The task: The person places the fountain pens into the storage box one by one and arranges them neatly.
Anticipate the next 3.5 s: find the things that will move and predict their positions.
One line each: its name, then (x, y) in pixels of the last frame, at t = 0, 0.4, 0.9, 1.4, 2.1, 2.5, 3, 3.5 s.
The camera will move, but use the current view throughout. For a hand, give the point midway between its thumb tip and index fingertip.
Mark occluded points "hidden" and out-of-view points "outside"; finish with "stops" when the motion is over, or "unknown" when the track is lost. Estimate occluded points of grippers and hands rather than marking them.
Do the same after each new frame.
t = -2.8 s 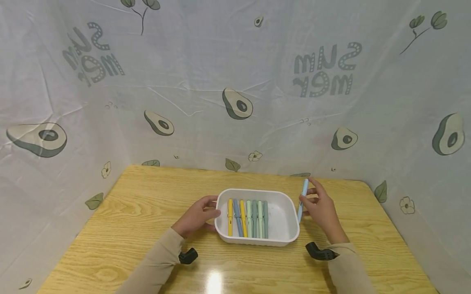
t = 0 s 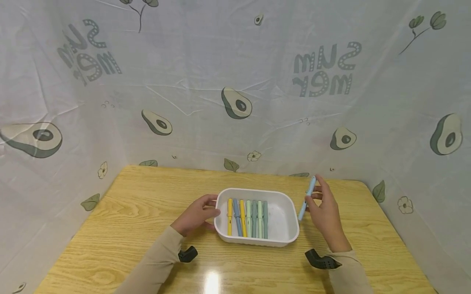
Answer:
light blue fountain pen: (307, 198) (306, 195) (298, 197) (289, 203) (277, 214) (272, 214) (269, 217) (270, 220)
right hand: (316, 184) (314, 183) (306, 185) (297, 192) (283, 199) (276, 200) (273, 205) (275, 212)

